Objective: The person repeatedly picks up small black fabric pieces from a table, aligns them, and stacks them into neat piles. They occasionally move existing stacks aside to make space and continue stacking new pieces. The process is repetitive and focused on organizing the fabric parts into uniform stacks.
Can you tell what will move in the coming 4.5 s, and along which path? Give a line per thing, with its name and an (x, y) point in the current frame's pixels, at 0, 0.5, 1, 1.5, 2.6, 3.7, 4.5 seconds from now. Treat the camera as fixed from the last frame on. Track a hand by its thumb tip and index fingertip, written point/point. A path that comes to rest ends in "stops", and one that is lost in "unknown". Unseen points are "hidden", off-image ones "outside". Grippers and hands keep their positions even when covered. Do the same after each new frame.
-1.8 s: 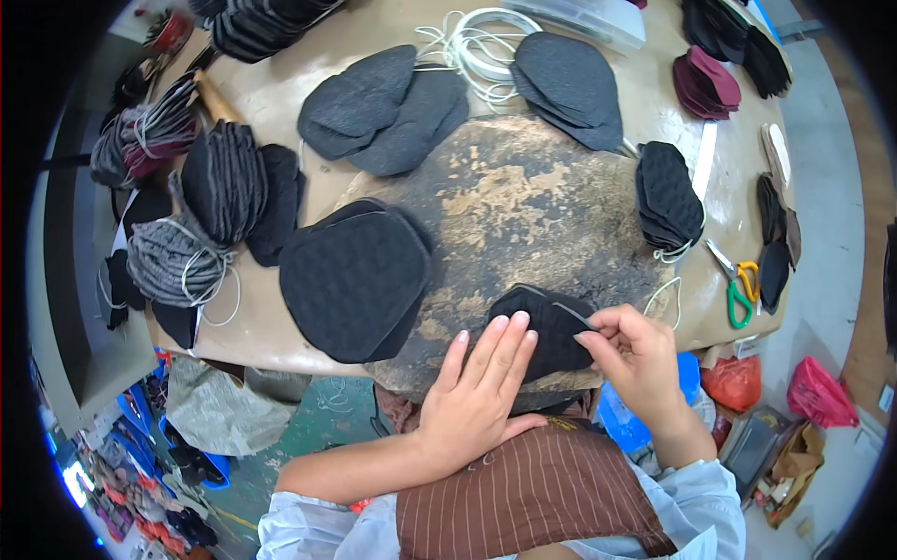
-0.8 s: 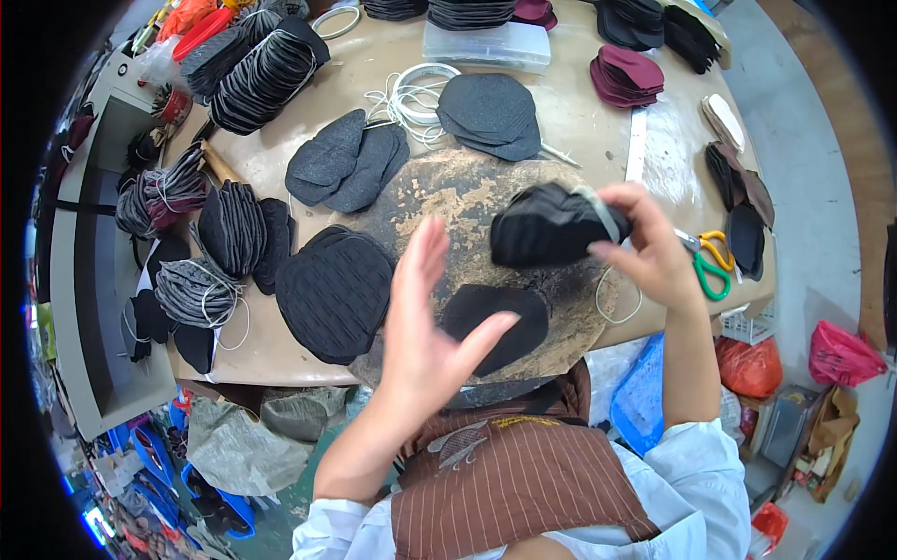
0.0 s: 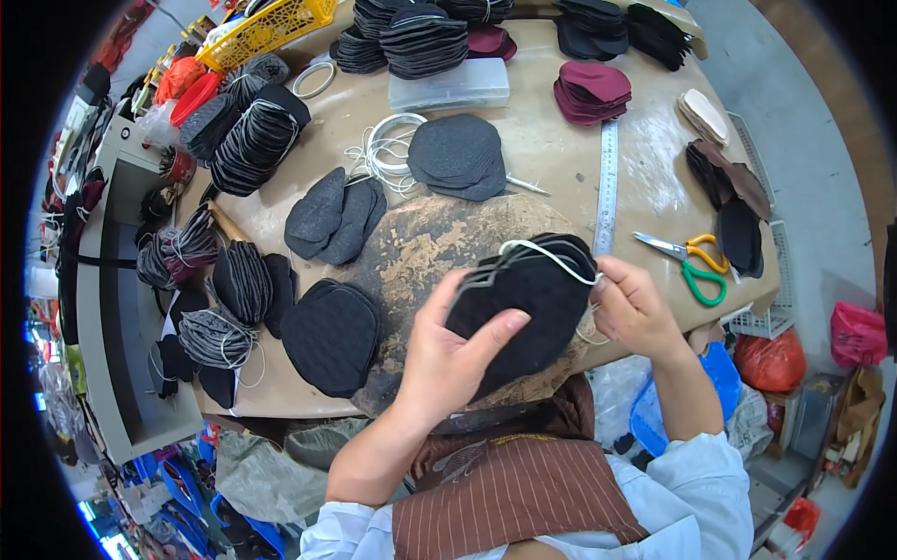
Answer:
stack of black quilted fabric pieces: (523, 308) (544, 264) (524, 253) stops
white string tie: (549, 258) (670, 199) (665, 185) stops
black quilted fabric piece: hidden hidden (524, 247) (512, 392) (484, 362) (517, 350) (330, 358)
left hand: (522, 315)/(505, 277) (531, 277)/(502, 215) (471, 359)/(442, 301) (498, 426)/(489, 425) (489, 436)/(472, 397) (550, 397)/(494, 312) (288, 292)/(272, 261)
right hand: (590, 287)/(573, 275) (670, 204)/(681, 187) (538, 252)/(540, 198) (517, 369)/(513, 359) (493, 338)/(496, 328) (523, 334)/(539, 336) (575, 254)/(591, 213)

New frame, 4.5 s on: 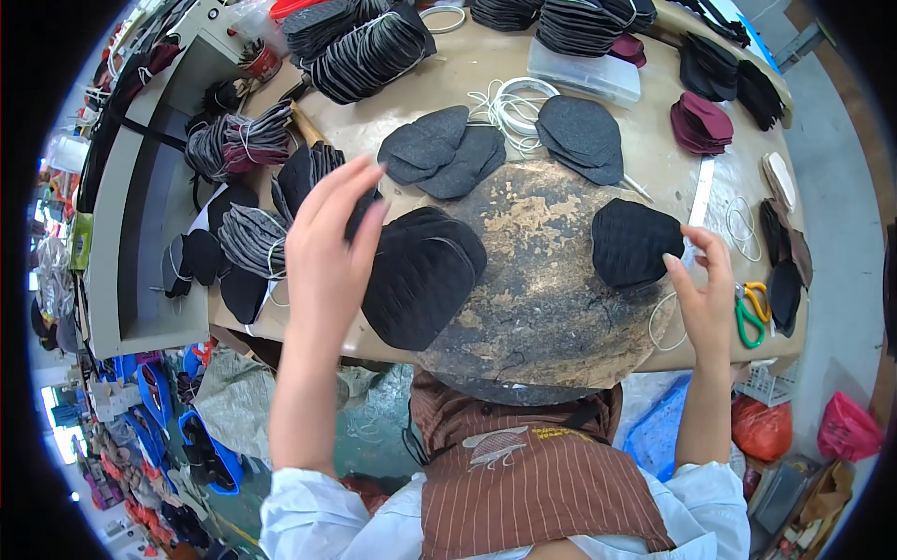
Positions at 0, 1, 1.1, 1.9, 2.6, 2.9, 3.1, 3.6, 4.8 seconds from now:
dark gray felt pieces: (423, 143) (569, 316) (569, 320) (531, 302) (531, 302) (531, 302) (531, 302) (570, 328) (406, 151)
black quilted fabric piece: hidden (658, 240) (658, 240) (683, 253) (569, 299) (584, 307) (586, 311) (640, 327) (645, 327)
dark gray felt pieces: hidden hidden hidden hidden hidden hidden hidden (581, 130) (613, 135)
left hand: (383, 208)/(378, 167) (526, 372)/(553, 338) (529, 376)/(553, 341) (539, 419)/(543, 364) (574, 397)/(551, 325) (560, 395)/(550, 326) (552, 381)/(552, 324) (539, 353)/(556, 313) (553, 164)/(556, 152)
right hand: (665, 261)/(686, 229) (671, 250)/(682, 218) (672, 251)/(683, 219) (703, 259)/(706, 241) (592, 274)/(579, 273) (607, 280)/(592, 280) (609, 288)/(596, 285) (668, 316)/(661, 302) (674, 322)/(670, 311)

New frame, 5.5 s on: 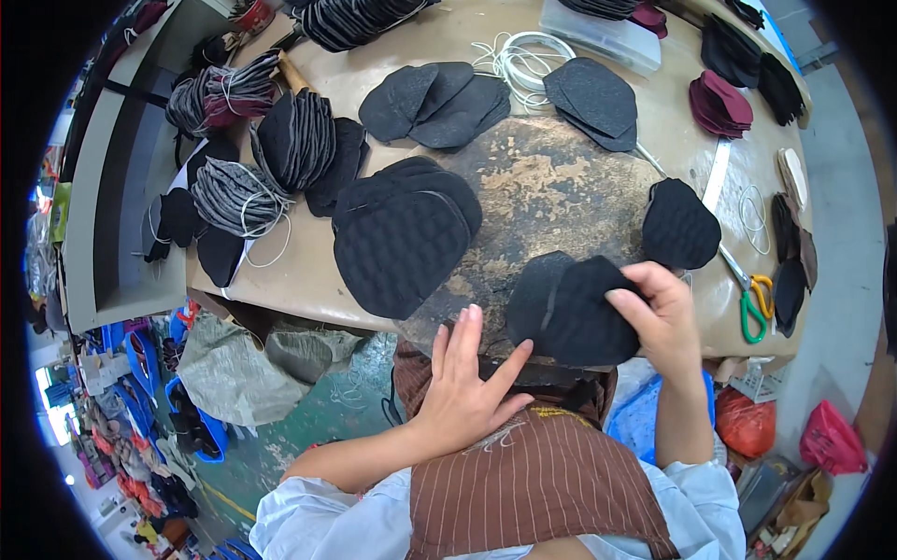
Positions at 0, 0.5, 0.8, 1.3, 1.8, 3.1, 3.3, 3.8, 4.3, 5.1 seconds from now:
black quilted fabric piece: (590, 312) (559, 303) (559, 303) (563, 307) (563, 313) (582, 314) (572, 324) (543, 362) (409, 225) (409, 225)
black quilted fabric piece: hidden hidden hidden hidden hidden hidden hidden hidden (684, 222) (566, 321)
left hand: (522, 400)/(526, 347) (510, 395)/(514, 350) (513, 391)/(514, 345) (529, 406)/(535, 336) (546, 405)/(535, 308) (550, 335)/(538, 306) (542, 326)/(535, 306) (483, 336)/(443, 354) (448, 338)/(450, 322) (492, 377)/(484, 358)
right hand: (612, 295)/(613, 282) (581, 290)/(584, 279) (581, 293)/(585, 283) (576, 301)/(583, 288) (590, 336)/(602, 322) (621, 310)/(629, 279) (588, 323)/(584, 306) (611, 344)/(615, 344) (683, 245)/(705, 210) (586, 316)/(590, 308)

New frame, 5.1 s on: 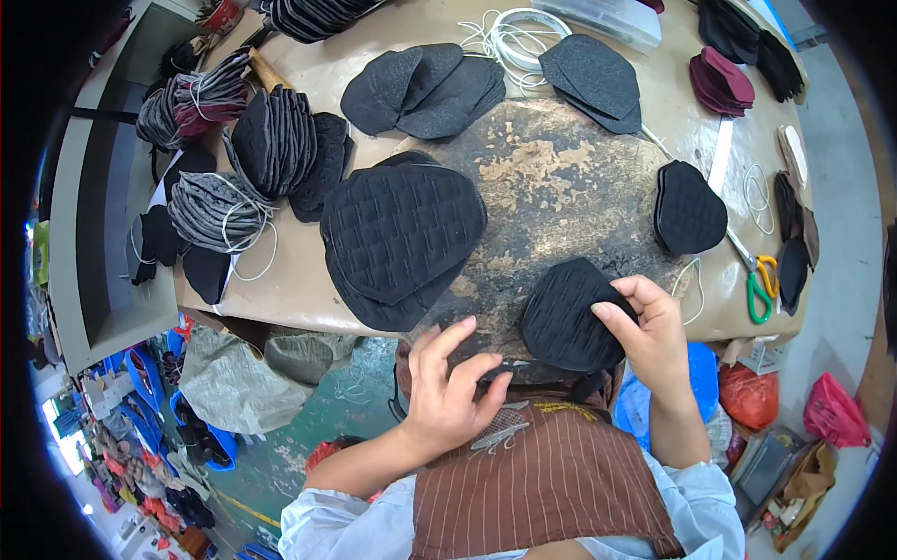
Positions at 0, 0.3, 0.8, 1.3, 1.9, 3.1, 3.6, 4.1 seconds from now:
black quilted fabric piece: (576, 315) (572, 316) (571, 319) (574, 320) (387, 229) stops
black quilted fabric piece: hidden hidden hidden hidden (703, 211) (585, 310) (584, 309) (577, 311)
left hand: (502, 375)/(493, 358) (510, 381)/(503, 364) (543, 393)/(551, 361) (578, 381)/(558, 291) (343, 230)/(286, 181) (529, 394)/(543, 355) (539, 400)/(548, 343) (584, 392)/(576, 299)
right hand: (596, 308)/(599, 299) (590, 311)/(596, 300) (587, 313)/(596, 301) (600, 332)/(613, 325) (701, 222)/(717, 192) (605, 299)/(613, 285) (600, 298)/(608, 286) (609, 310)/(625, 312)

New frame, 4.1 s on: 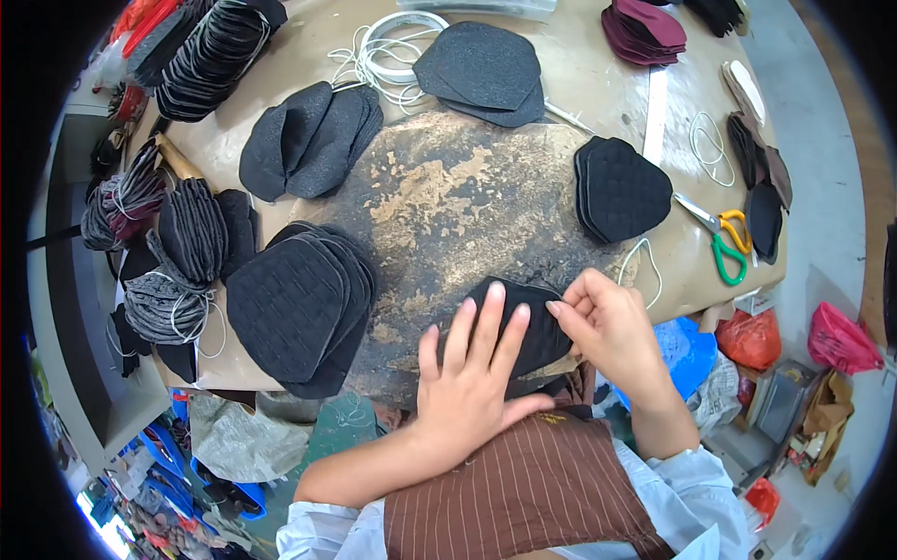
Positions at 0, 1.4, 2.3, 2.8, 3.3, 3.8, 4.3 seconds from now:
black quilted fabric piece: (516, 326) (290, 307) (290, 307) (290, 307) (290, 307) (290, 307) hidden
black quilted fabric piece: hidden (645, 202) (530, 328) (530, 327) (517, 324) (457, 358) (290, 312)
left hand: (544, 401)/(513, 313) (487, 410)/(493, 374) (487, 410)/(490, 368) (536, 413)/(508, 324) (545, 408)/(557, 330) (416, 364)/(335, 306) (477, 414)/(479, 383)
right hand: (554, 315)/(572, 313) (656, 223)/(666, 203) (532, 317)/(538, 296) (547, 326)/(552, 318) (558, 317)/(580, 319) (597, 291)/(617, 263) (645, 220)/(660, 194)

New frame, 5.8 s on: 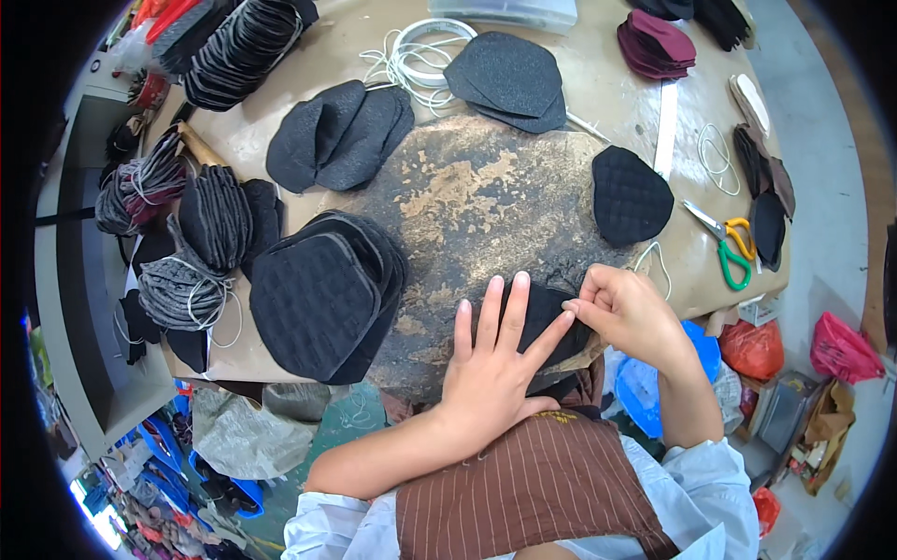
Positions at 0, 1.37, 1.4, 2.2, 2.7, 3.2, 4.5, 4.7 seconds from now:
black quilted fabric piece: (541, 322) (280, 291) (280, 291) (280, 291) (280, 291) (280, 291) hidden hidden
black quilted fabric piece: hidden (626, 190) (626, 190) (533, 327) (517, 327) (511, 327) (278, 280) (278, 280)
left hand: (554, 402)/(565, 311) (527, 400)/(514, 333) (527, 401)/(516, 333) (495, 412)/(510, 369) (501, 415)/(496, 382) (515, 404)/(511, 355) (339, 352)/(294, 323) (513, 412)/(518, 390)
right hand: (574, 307)/(594, 309) (601, 257)/(608, 215) (617, 235)/(625, 193) (554, 303)/(544, 274) (537, 302)/(529, 275) (536, 301)/(527, 277) (499, 115)/(501, 84) (503, 112)/(506, 88)

